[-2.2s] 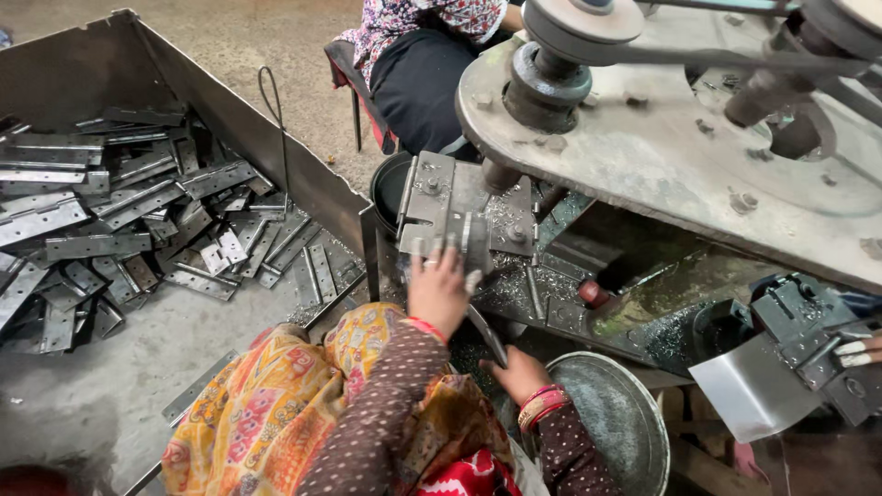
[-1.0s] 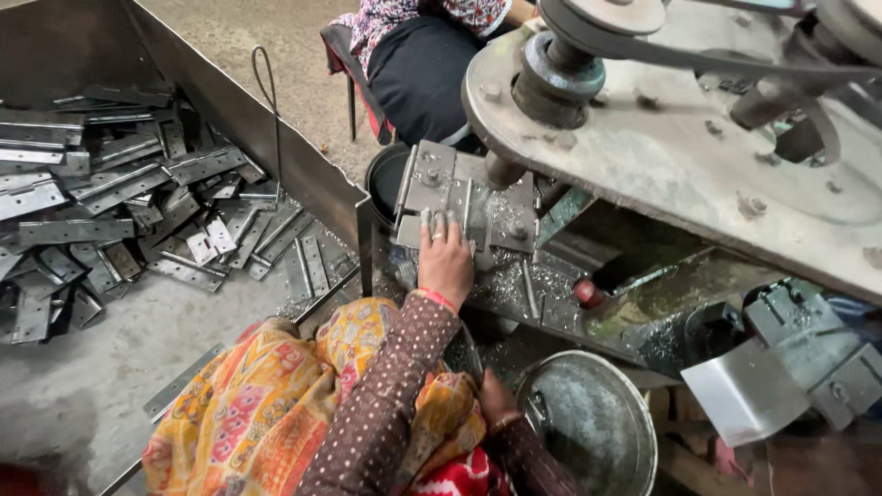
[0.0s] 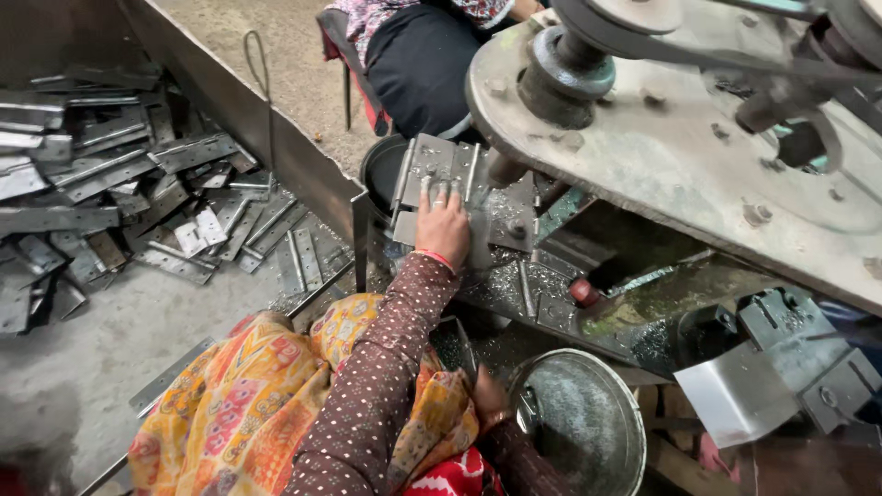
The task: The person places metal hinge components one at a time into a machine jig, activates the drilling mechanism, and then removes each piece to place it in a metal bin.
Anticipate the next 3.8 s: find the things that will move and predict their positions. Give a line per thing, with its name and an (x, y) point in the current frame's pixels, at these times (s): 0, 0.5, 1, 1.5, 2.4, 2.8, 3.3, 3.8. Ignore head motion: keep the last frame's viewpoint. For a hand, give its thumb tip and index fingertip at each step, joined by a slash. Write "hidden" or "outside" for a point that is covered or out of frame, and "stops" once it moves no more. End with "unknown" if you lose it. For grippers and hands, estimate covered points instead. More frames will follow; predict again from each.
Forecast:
bent metal lever handle: (466, 350) (484, 325) (484, 323) (489, 322) (498, 331) (482, 331) stops
steel hinge: (171, 376) (171, 376) (166, 382) (148, 368) (168, 351) (229, 304) (466, 234) (466, 230)
left hand: (463, 219)/(460, 208) (291, 276)/(288, 269) (136, 384)/(139, 380) (143, 380)/(131, 375) (161, 345)/(157, 333) (197, 308)/(202, 271) (466, 263)/(444, 244) (466, 261)/(458, 238)
right hand: (465, 367)/(473, 373) (486, 354)/(503, 365) (484, 348)/(500, 359) (488, 348)/(502, 358) (490, 355)/(503, 355) (482, 357)/(498, 360) stops

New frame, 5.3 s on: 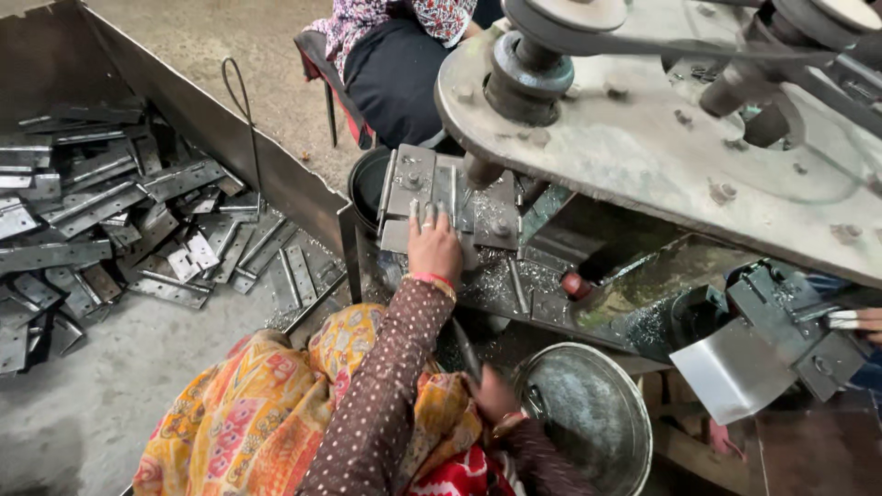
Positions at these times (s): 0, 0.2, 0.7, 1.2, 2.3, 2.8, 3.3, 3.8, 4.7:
bent metal lever handle: (467, 351) (465, 349) (465, 355) (478, 341) (478, 336) (466, 355) (463, 358) (467, 350) (468, 347)
steel hinge: (452, 200) (453, 198) (453, 184) (461, 252) (454, 237) (453, 231) (451, 217) (458, 200) (458, 181)
left hand: (455, 235)/(447, 221) (453, 250)/(447, 238) (448, 224)/(445, 218) (460, 291)/(452, 270) (465, 266)/(446, 248) (450, 272)/(443, 249) (452, 245)/(439, 230) (458, 239)/(453, 229) (439, 239)/(433, 238)
right hand: (462, 373)/(480, 376) (461, 378)/(473, 378) (461, 376)/(473, 381) (473, 364)/(495, 364) (474, 362)/(497, 359) (463, 383)/(476, 378) (463, 375)/(471, 376) (469, 374)/(481, 379) (469, 378)/(474, 377)

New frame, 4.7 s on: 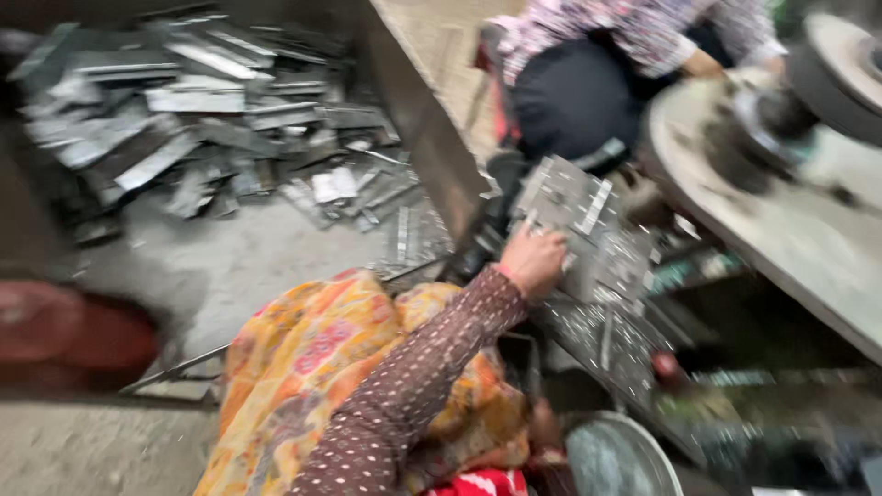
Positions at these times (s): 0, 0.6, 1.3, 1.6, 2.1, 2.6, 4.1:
bent metal lever handle: (533, 369) (565, 372) (563, 373) (557, 364) (554, 368) (529, 376) (539, 371)
steel hinge: (388, 196) (375, 193) (330, 240) (469, 243) (596, 284) (593, 257) (603, 226)
left hand: (561, 256)/(554, 253) (348, 195)/(335, 172) (310, 252)/(312, 241) (420, 241)/(421, 223) (577, 314)/(561, 291) (572, 287)/(567, 271) (572, 263)/(570, 248)
right hand: (524, 398)/(526, 400) (535, 386)/(551, 393) (549, 394)/(565, 395) (544, 389)/(562, 395) (540, 392)/(564, 401) (523, 396)/(532, 393) (530, 401)/(547, 415)

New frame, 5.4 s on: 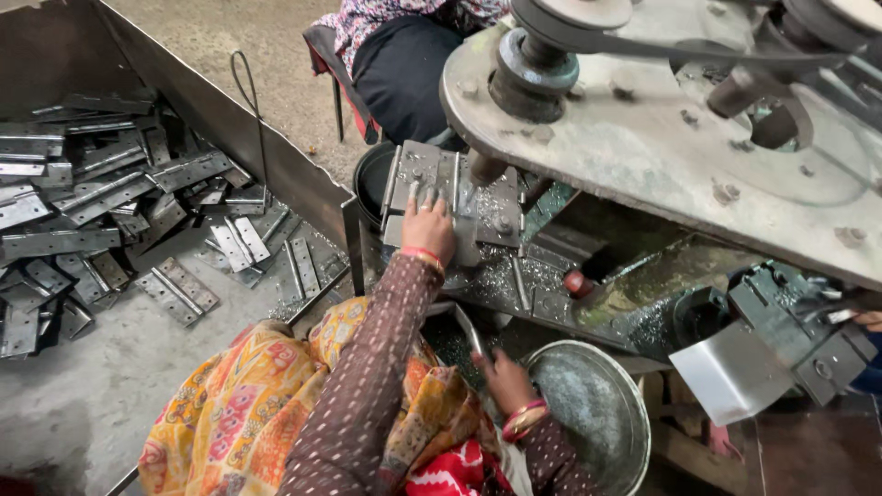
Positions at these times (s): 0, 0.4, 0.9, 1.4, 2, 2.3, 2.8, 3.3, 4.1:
steel hinge: (456, 185) (465, 257) (444, 227) (456, 224) (455, 206) (459, 205) (462, 190) (448, 176) (461, 179)
brownish steel hinge: (176, 291) (176, 291) (176, 291) (176, 291) (176, 291) (176, 291) (176, 291) (176, 291) (147, 286)
left hand: (449, 226)/(445, 214) (452, 282)/(452, 270) (452, 244)/(444, 221) (461, 253)/(450, 233) (458, 241)/(446, 220) (457, 247)/(449, 229) (461, 233)/(456, 223) (448, 224)/(444, 214) (180, 288)/(156, 282)
right hand: (477, 356)/(495, 355) (475, 350)/(488, 357) (473, 352)/(492, 358) (475, 360)/(495, 359) (479, 364)/(497, 357) (468, 372)/(479, 370) (462, 370)/(476, 367) (466, 368)/(487, 370) (479, 365)/(496, 368)

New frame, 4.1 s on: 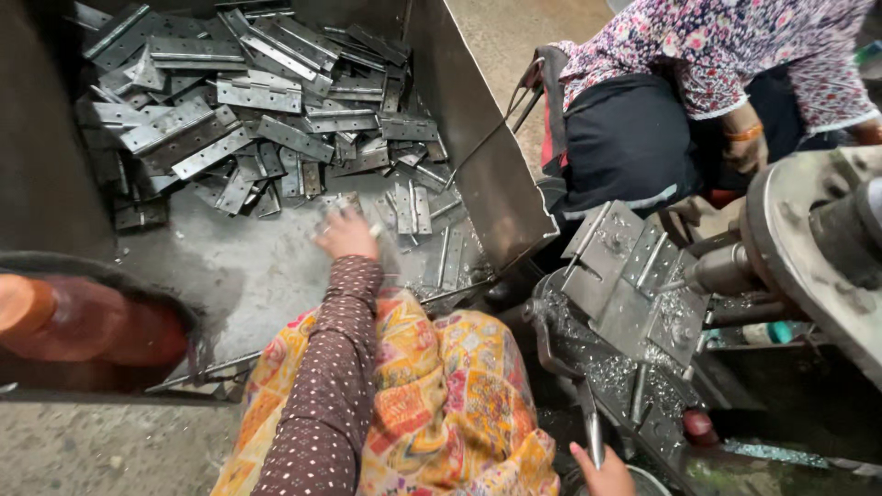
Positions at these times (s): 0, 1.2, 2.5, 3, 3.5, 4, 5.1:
bent metal lever handle: (588, 413) (582, 413) (588, 417) (567, 419) (580, 415) (571, 419) (567, 424)
brownish steel hinge: (342, 211) (648, 320) (652, 349) (669, 320) (662, 303) (678, 308) (687, 268)
left hand: (358, 223)/(345, 208) (608, 319)/(601, 283) (612, 379)/(604, 343) (626, 342)/(628, 318) (624, 327)/(624, 303) (636, 337)/(633, 318) (635, 303)/(631, 294)
right hand: (568, 440)/(581, 452) (567, 443)/(583, 444) (570, 443)/(595, 454) (552, 443)/(568, 450) (568, 443)/(589, 455) (556, 448)/(570, 463) (565, 437)/(555, 445)

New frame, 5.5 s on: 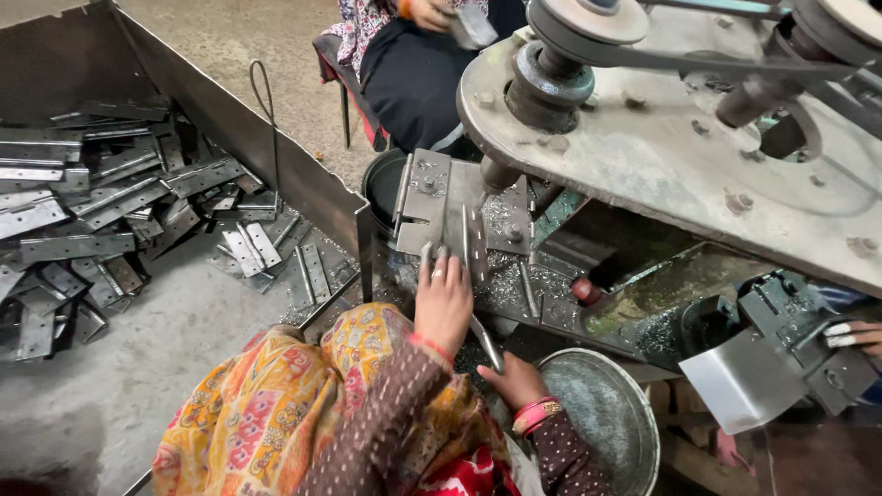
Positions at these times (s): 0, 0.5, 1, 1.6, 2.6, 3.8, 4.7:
brownish steel hinge: (469, 242) (446, 248) (448, 254) (462, 229) (464, 214) (462, 200) (461, 187)
left hand: (462, 289)/(459, 268) (486, 240)/(485, 236) (467, 287)/(428, 257) (462, 247)/(452, 233) (464, 251)/(455, 233) (459, 245)/(453, 234) (272, 243)/(261, 225)
right hand: (479, 369)/(502, 369) (483, 374)/(499, 376) (478, 367)/(501, 366) (470, 380)/(483, 371) (482, 377)/(500, 379) (477, 380)/(492, 385) (493, 371)/(509, 365)

